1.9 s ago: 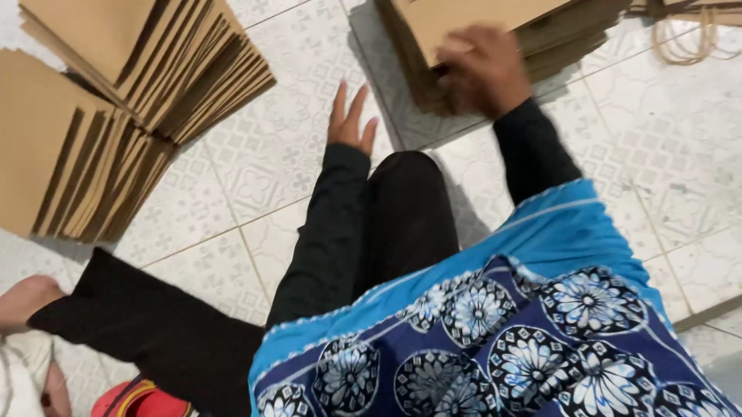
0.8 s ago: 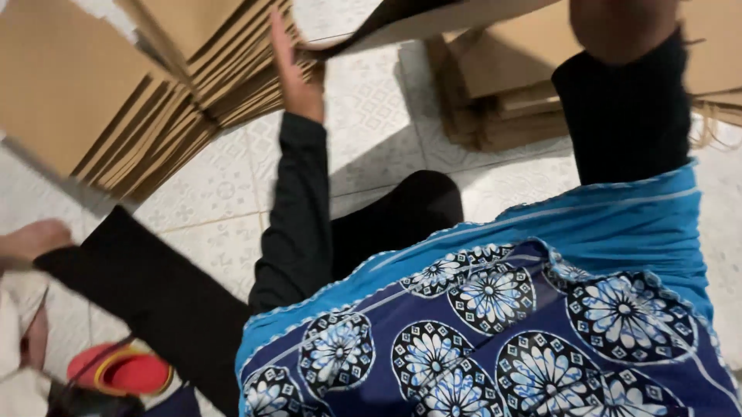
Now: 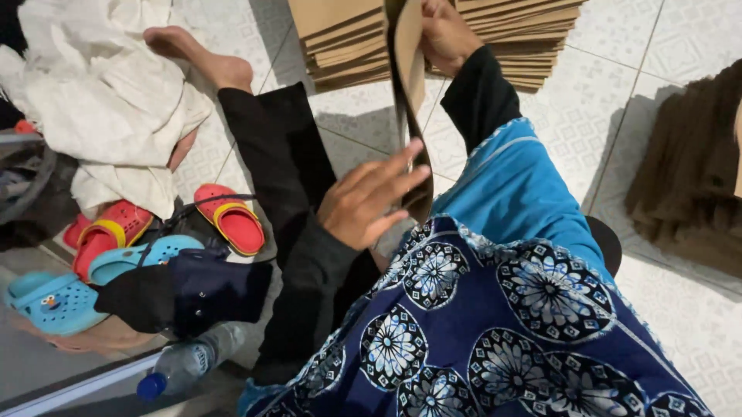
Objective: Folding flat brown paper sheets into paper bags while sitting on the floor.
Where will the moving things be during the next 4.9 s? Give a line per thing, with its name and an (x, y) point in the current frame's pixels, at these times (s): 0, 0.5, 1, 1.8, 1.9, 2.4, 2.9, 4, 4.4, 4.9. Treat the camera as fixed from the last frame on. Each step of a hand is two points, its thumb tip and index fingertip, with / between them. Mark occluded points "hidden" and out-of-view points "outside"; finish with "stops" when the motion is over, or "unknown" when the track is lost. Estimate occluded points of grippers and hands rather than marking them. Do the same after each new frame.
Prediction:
brown paper bag: (408, 87) (389, 69) (408, 80) (402, 81) (401, 80) (412, 73) (400, 65) (420, 98) (430, 115) (436, 103)
left hand: (403, 215)/(424, 170) (393, 167)/(391, 138) (389, 134)/(385, 121) (377, 150)/(380, 135) (376, 145)/(380, 138) (389, 131)/(392, 135) (413, 154)/(399, 130) (355, 130)/(355, 112) (367, 132)/(368, 118) (356, 113)/(364, 101)
right hand: (407, 19)/(398, 16) (396, 182)/(386, 86) (454, 127)/(428, 120) (414, 134)/(406, 123) (414, 132)/(407, 127) (410, 142)/(413, 141) (426, 123)/(429, 109) (410, 107)/(396, 83) (385, 94)/(381, 97) (435, 47)/(427, 39)

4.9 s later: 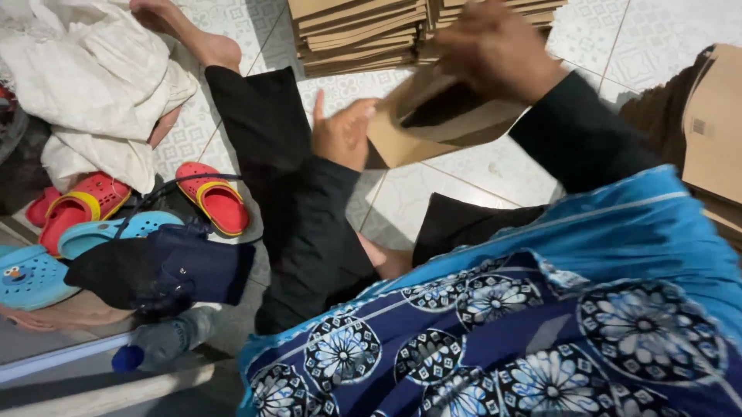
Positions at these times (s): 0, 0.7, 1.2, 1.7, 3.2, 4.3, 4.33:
brown paper bag: (446, 110) (463, 90) (459, 94) (429, 84) (444, 82) (452, 77) (453, 77)
left hand: (362, 115)/(371, 103) (459, 151)/(448, 129) (418, 134)/(420, 129) (410, 129)/(422, 104) (419, 139)/(429, 144) (410, 139)/(393, 120) (402, 134)/(376, 103)
right hand: (447, 57)/(439, 49) (484, 61)/(486, 36) (471, 138)/(443, 125) (474, 129)/(448, 93) (469, 153)/(453, 132) (446, 140)/(457, 141) (446, 142)/(455, 143)

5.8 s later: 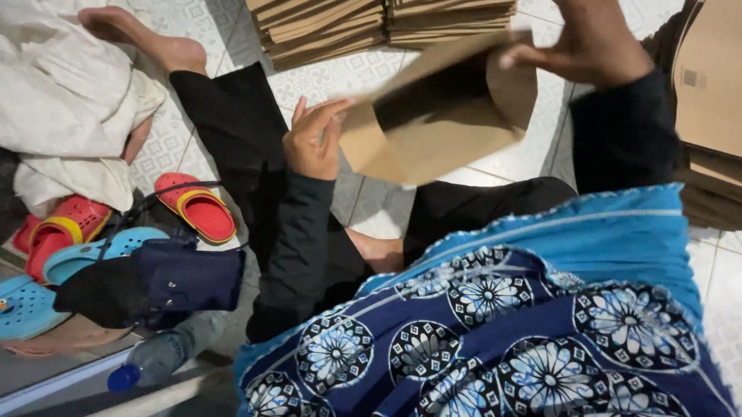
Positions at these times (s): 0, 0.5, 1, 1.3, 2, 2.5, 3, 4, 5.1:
brown paper bag: (441, 107) (396, 119) (397, 130) (395, 128) (399, 132) (395, 132) (394, 138) (394, 132) (392, 130)
left hand: (340, 121)/(349, 105) (352, 186)/(359, 168) (341, 195)/(356, 168) (343, 191)/(355, 173) (355, 178)/(351, 176) (359, 172)/(356, 148) (370, 174)/(355, 148) (357, 175)/(357, 163) (367, 200)/(381, 186)

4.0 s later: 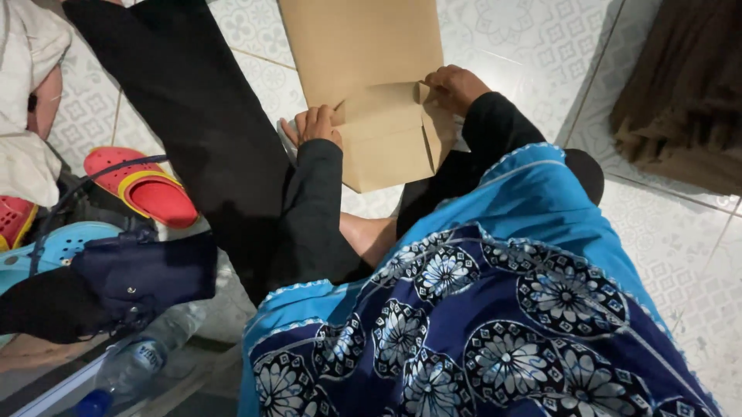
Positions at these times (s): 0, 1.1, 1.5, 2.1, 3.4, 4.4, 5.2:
brown paper bag: (369, 79) (363, 77) (358, 73) (367, 71) (373, 71) (362, 65) (383, 76)
left hand: (330, 133)/(329, 118) (344, 160)/(359, 142) (338, 165)/(357, 140) (359, 177)/(359, 140) (355, 144)/(352, 120) (376, 157)/(351, 127) (386, 153)/(379, 110)
right hand: (438, 97)/(429, 86) (332, 155)/(336, 128) (422, 113)/(424, 100) (438, 141)/(441, 121) (344, 151)/(343, 120) (417, 120)/(443, 79) (418, 129)/(443, 86)

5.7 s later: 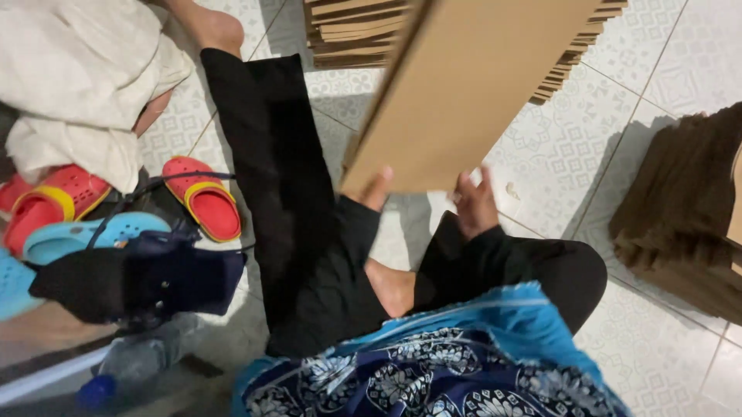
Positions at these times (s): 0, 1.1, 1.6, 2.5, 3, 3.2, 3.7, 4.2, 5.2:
brown paper bag: (464, 81) outside outside stops
brown paper bag: (736, 208) (736, 208) (736, 208) (736, 208) outside outside (676, 66) (480, 107) (502, 59)
left hand: (388, 176)/(364, 160) (290, 30)/outside (337, 69)/(321, 33) (659, 188)/(693, 159) (708, 188)/(719, 187) (708, 173)/outside (573, 24)/outside (478, 196)/(479, 117) (506, 165)/(491, 153)
right hand: (463, 172)/(482, 163) outside (438, 103)/(443, 75) outside outside outside outside (545, 28)/(545, 19) (524, 153)/(528, 133)

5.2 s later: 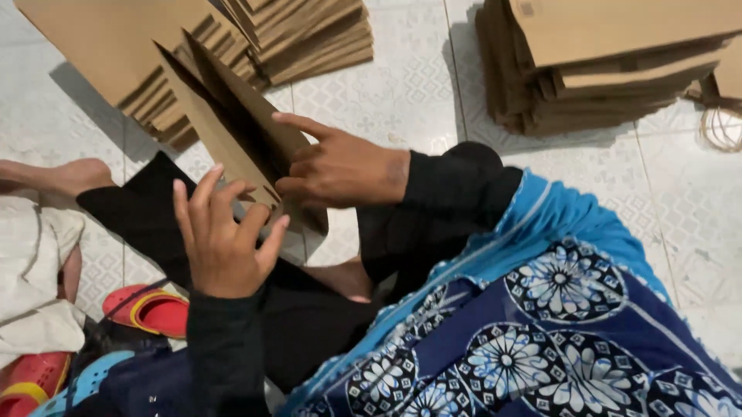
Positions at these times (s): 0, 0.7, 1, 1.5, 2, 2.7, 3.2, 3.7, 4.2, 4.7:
brown paper bag: (241, 127) (264, 136) (271, 141) (273, 141) (263, 136) (241, 136) (262, 153) (288, 161) (292, 152) (277, 135)
left hand: (289, 214)/(260, 221) (277, 209)/(255, 196) (290, 216)/(265, 176) (289, 218)/(277, 194) (288, 205)/(283, 206) (294, 198)/(282, 188) (235, 208)/(193, 200) (258, 214)/(254, 194) (251, 202)/(256, 200) (196, 168)/(151, 125)
right hand: (288, 201)/(282, 182) (314, 193)/(315, 185) (315, 180)/(285, 162) (318, 199)/(289, 185) (292, 206)/(298, 195) (278, 194)/(288, 179) (277, 210)/(292, 203) (250, 186)/(229, 167) (250, 164)/(260, 164) (297, 92)/(299, 90)

